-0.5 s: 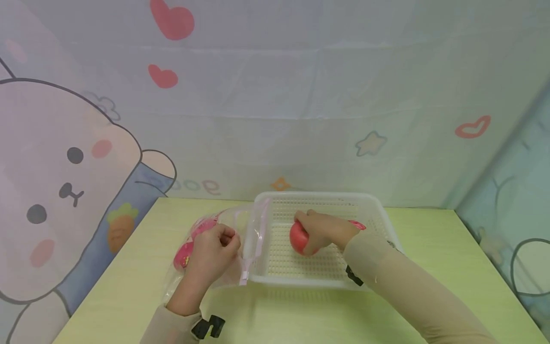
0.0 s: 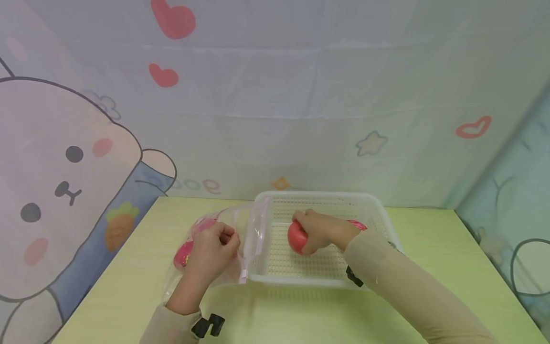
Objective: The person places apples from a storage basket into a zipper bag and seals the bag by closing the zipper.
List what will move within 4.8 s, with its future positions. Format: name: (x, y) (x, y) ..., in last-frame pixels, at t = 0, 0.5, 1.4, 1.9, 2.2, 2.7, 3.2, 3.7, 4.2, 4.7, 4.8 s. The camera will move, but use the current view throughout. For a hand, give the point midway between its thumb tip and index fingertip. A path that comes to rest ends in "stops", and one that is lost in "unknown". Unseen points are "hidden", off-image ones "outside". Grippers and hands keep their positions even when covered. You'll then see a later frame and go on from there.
smooth red apple: (300, 236) (297, 235) (289, 236) (286, 236) (282, 236) (275, 238) (266, 239) (260, 240) (257, 241) stops
right hand: (295, 235) (292, 231) (286, 234) (281, 233) (279, 233) (272, 235) (264, 234) (258, 238) (255, 237) stops

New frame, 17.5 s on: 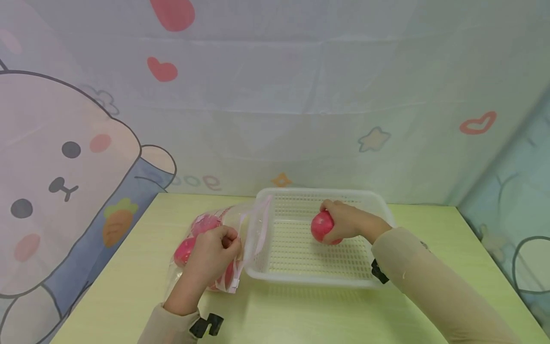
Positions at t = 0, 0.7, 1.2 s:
streaked crimson apple: (326, 227) (318, 229) (309, 229)
right hand: (317, 224) (311, 226) (304, 226)

